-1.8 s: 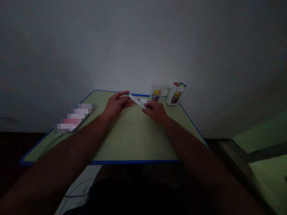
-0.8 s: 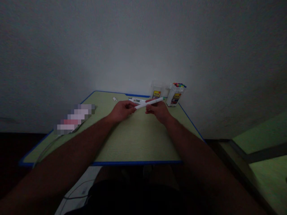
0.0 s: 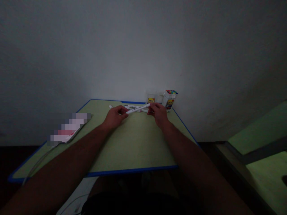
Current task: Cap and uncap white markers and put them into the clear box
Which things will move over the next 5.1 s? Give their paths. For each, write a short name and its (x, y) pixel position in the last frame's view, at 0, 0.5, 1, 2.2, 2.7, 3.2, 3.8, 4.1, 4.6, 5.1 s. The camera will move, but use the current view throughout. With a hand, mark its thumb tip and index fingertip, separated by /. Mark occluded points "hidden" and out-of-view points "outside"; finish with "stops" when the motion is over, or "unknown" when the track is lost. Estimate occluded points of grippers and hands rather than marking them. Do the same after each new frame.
white marker with green end: (139, 109) (139, 109) (138, 108) (156, 86) (151, 96) (148, 98) stops
left hand: (128, 115)/(128, 112) (127, 115)/(127, 112) (126, 113)/(127, 110) (126, 118)/(126, 115) (126, 118)/(126, 115) (127, 118)/(126, 116) (127, 118)/(126, 116) (127, 118)/(126, 115) (107, 111)/(112, 107) (112, 111)/(113, 111)
right hand: (149, 102)/(150, 105) (149, 103)/(151, 105) (149, 104)/(151, 104) (165, 79)/(165, 78) (154, 88)/(154, 86) (152, 89)/(152, 89) (153, 88)/(152, 87) (155, 85)/(153, 85) (147, 106)/(145, 107) (144, 112)/(140, 108)

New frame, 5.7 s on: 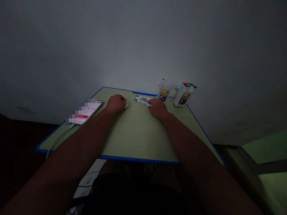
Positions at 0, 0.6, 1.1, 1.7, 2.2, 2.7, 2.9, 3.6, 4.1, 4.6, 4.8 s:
white marker with pink end: (144, 103) (145, 106) (147, 106) (151, 96) (149, 98) stops
small white marker cap: (127, 106) (127, 106) (127, 106) (128, 105) (129, 99) (128, 97) stops
left hand: (125, 101)/(125, 103) (125, 101)/(126, 103) (128, 104)/(126, 106) (128, 107)/(126, 107) (129, 101)/(126, 100) (130, 99)/(128, 96) (131, 99)/(128, 96) stops
right hand: (150, 106)/(147, 101) (151, 109)/(148, 103) (152, 108)/(152, 108) (156, 103)/(156, 103) (154, 105)/(154, 104) (155, 103)/(154, 102) stops

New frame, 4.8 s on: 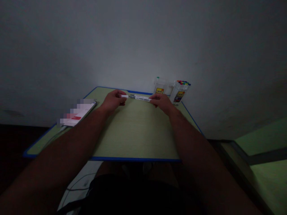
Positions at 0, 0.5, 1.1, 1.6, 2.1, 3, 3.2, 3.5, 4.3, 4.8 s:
white marker with pink end: (143, 99) (142, 99) (140, 100) (139, 98) (140, 97) (144, 100) (144, 98) (144, 93) (137, 103) (139, 100)
small white marker cap: (125, 96) (126, 97) (128, 99) (126, 98) (127, 97) (135, 106) (136, 106) (138, 104) (145, 114) (150, 100)
left hand: (127, 99)/(125, 95) (128, 100)/(127, 97) (129, 102)/(128, 98) (128, 102)/(127, 98) (129, 101)/(128, 98) (135, 110)/(136, 106) (136, 110)/(138, 105) (138, 109)/(137, 104) (129, 94)/(129, 88) (131, 100)/(130, 98)
right hand: (150, 102)/(150, 100) (149, 102)/(149, 101) (147, 102)/(148, 99) (145, 102)/(148, 97) (147, 99)/(149, 96) (148, 96)/(149, 95) (144, 98)/(146, 97) (138, 103)/(141, 102) (142, 111)/(141, 110) (147, 100)/(149, 99)

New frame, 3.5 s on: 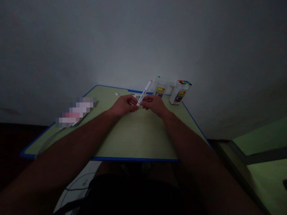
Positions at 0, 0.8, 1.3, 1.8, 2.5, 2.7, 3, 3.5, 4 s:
white marker with pink end: (144, 93) (138, 103) (140, 100) stops
small white marker cap: (138, 104) (146, 113) (150, 99) stops
left hand: (139, 108)/(137, 104) (130, 93)/(130, 87) (131, 100)/(130, 98) stops
right hand: (139, 103)/(142, 102) (142, 110)/(141, 110) (148, 100)/(149, 98) (147, 99)/(151, 99) stops

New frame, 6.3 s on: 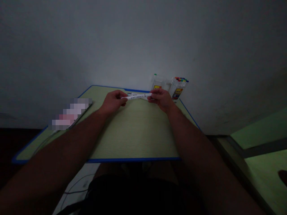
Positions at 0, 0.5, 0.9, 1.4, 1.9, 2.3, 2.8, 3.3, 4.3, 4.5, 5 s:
white marker with pink end: (136, 97) (135, 97) (134, 96) (135, 96) (136, 98) (137, 97) (137, 98) (138, 96) (140, 94) (140, 92) (167, 67)
small white marker cap: (148, 95) (149, 95) (148, 95) (148, 94) (148, 96) (149, 94) (149, 97) (150, 95) (151, 91) (152, 87) (179, 62)
left hand: (128, 100)/(127, 98) (128, 99)/(126, 97) (128, 98)/(125, 95) (128, 99)/(127, 96) (129, 100)/(127, 99) (131, 101)/(129, 99) (128, 102)/(128, 98) (129, 100)/(129, 96) (129, 100)/(129, 97) (129, 100)/(128, 97) (132, 106)/(132, 104)
right hand: (149, 95)/(152, 92) (149, 94)/(152, 93) (148, 95)/(152, 93) (148, 94)/(151, 92) (147, 96)/(151, 94) (148, 94)/(151, 92) (146, 98)/(150, 94) (148, 97)/(151, 93) (151, 89)/(153, 89) (150, 86)/(153, 85) (181, 59)/(184, 60)

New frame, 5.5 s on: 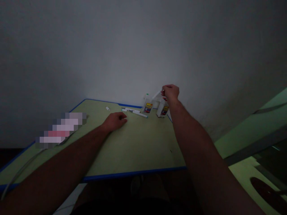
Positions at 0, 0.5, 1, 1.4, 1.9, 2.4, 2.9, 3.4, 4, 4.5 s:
white marker with pink end: (157, 94) (150, 102) stops
left hand: (126, 120)/(126, 119) (127, 120)/(126, 120) (127, 120)/(126, 120) (127, 121)/(126, 120) (127, 120)/(126, 120) (126, 120)/(126, 120) (123, 119)/(122, 119) (121, 118)/(119, 117) (120, 118)/(119, 117) (121, 119)/(122, 107)
right hand: (163, 88)/(164, 87) (152, 96)/(152, 95) (150, 96)/(150, 95) (151, 97)/(151, 94) (151, 96)/(152, 94) (152, 94)/(151, 96) (148, 112)/(146, 111) (144, 118)/(142, 115) (144, 120)/(141, 117) (143, 121)/(142, 119)

